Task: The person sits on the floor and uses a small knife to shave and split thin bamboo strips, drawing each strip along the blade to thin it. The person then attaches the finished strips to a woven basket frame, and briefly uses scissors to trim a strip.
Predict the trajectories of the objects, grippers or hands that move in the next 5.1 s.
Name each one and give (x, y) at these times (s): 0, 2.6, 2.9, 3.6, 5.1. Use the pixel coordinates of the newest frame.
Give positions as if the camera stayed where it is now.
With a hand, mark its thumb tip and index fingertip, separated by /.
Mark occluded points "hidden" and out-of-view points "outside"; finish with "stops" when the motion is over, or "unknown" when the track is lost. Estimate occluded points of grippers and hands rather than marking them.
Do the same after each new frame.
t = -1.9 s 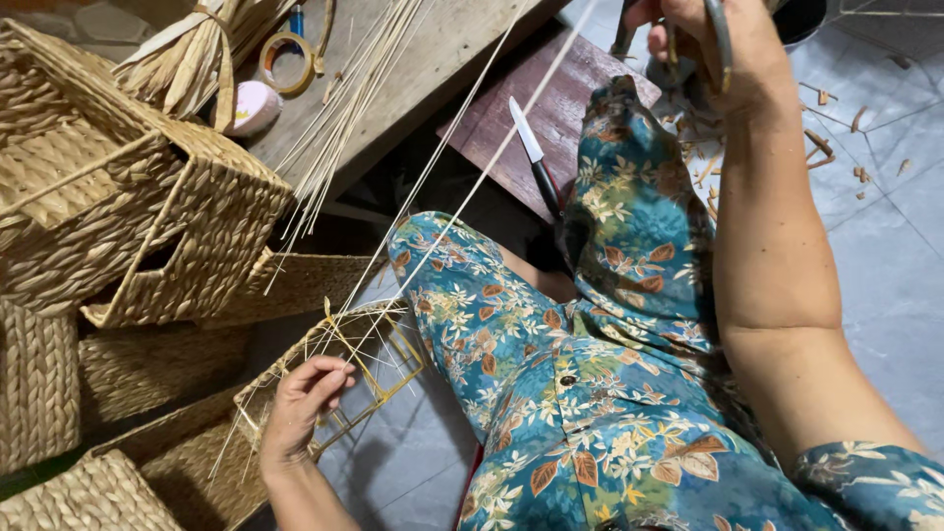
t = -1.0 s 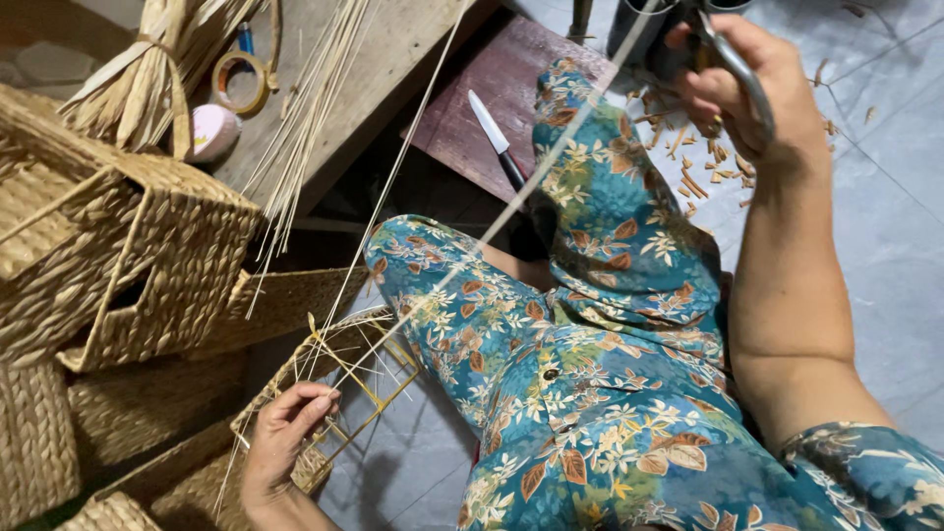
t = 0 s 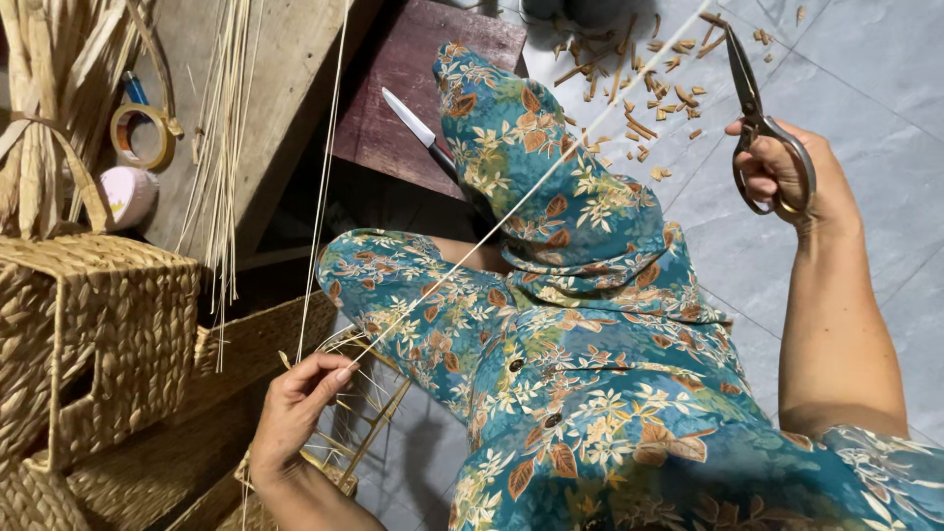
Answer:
thin bamboo strip: (528, 195) (281, 125) (313, 136) (320, 192) (453, 202)
black-handled knife: (429, 142) hidden hidden (390, 108) (492, 199)
left hand: (345, 375)/(353, 367) (325, 196)/(331, 182) (358, 216)/(359, 207) (361, 256)/(364, 248) (416, 291)/(413, 285)

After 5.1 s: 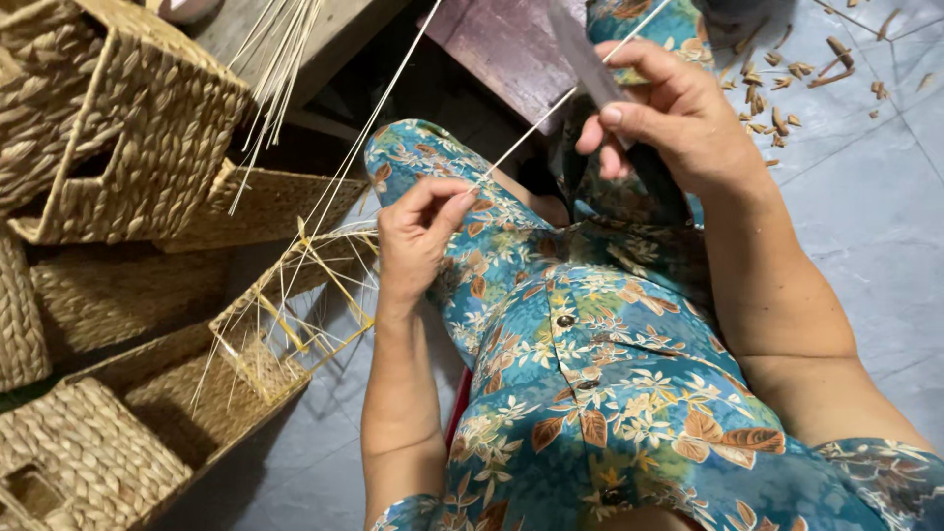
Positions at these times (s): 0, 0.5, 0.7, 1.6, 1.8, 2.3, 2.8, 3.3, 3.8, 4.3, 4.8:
thin bamboo strip: (549, 114) (575, 105) (576, 109) (554, 103) (563, 111) (539, 131) (531, 130) (555, 115) (533, 95) (524, 122) (530, 97)
black-handled knife: (617, 111) (754, 82) (794, 79) (715, 125) (701, 118) (672, 119) (677, 123) (673, 106) (851, 116) (650, 109) (698, 120)
left hand: (469, 195)/(469, 188) (421, 215)/(419, 204) (410, 218)/(410, 208) (462, 191)/(463, 179) (466, 195)/(466, 181) (457, 198)/(455, 181) (453, 195)/(450, 178) (451, 196)/(448, 178) (440, 188)/(437, 170) (444, 192)/(439, 176) (447, 189)/(444, 172)
right hand: (615, 109)/(597, 60) (751, 40)/(748, 19) (799, 25)/(797, 36) (709, 136)/(687, 48) (698, 130)/(705, 8) (664, 132)/(651, 30) (670, 134)/(670, 24) (668, 123)/(640, 47) (826, 61)/outside (637, 124)/(629, 16) (688, 94)/(705, 5)

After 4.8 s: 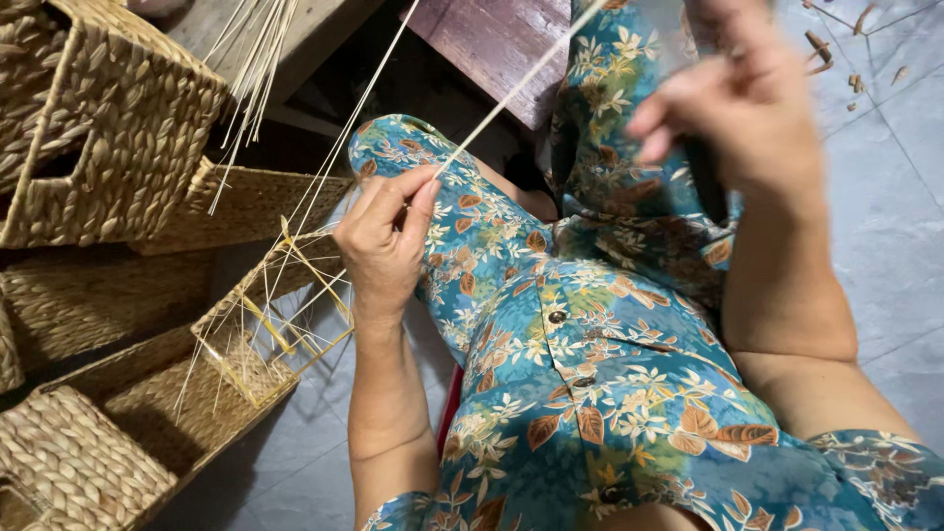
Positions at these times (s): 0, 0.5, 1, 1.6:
thin bamboo strip: (519, 87) (544, 102) (564, 95) (541, 105)
black-handled knife: (690, 111) (686, 81) (833, 92) (599, 120)
left hand: (435, 183)/(431, 166) (435, 192)/(433, 177) (405, 195)/(403, 182) (453, 186)/(451, 174)
right hand: (680, 84)/outside (674, 57)/(675, 6) (887, 16)/(853, 38) (588, 120)/(572, 66)

